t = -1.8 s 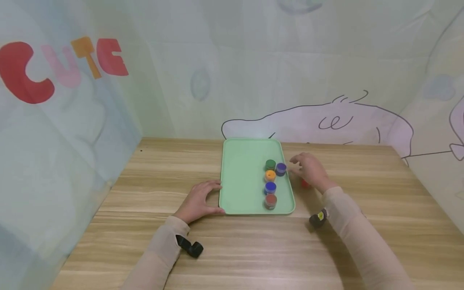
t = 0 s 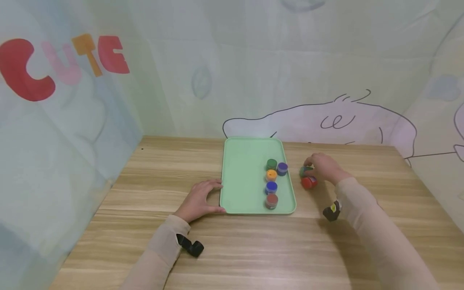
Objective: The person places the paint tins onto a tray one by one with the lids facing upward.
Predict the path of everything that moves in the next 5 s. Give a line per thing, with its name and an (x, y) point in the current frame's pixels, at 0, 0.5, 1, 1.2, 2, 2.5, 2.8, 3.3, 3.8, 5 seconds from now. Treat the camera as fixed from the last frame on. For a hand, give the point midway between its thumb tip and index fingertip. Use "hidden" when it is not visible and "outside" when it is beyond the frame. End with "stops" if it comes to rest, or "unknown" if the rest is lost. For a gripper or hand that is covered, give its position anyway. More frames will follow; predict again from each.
bright green paint tin: (306, 172) (305, 171) (306, 169) (305, 167) (296, 169) (288, 175) (284, 176) stops
right hand: (294, 171) (294, 171) (295, 169) (295, 167) (286, 169) (278, 175) (275, 177) (275, 177) (275, 177) (285, 176)

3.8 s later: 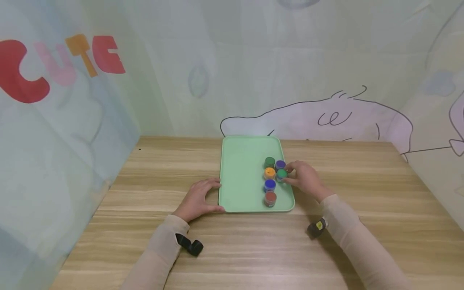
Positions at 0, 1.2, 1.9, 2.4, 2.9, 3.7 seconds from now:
right hand: (273, 175) (283, 174) (292, 176) (295, 179) (295, 178) (290, 176)

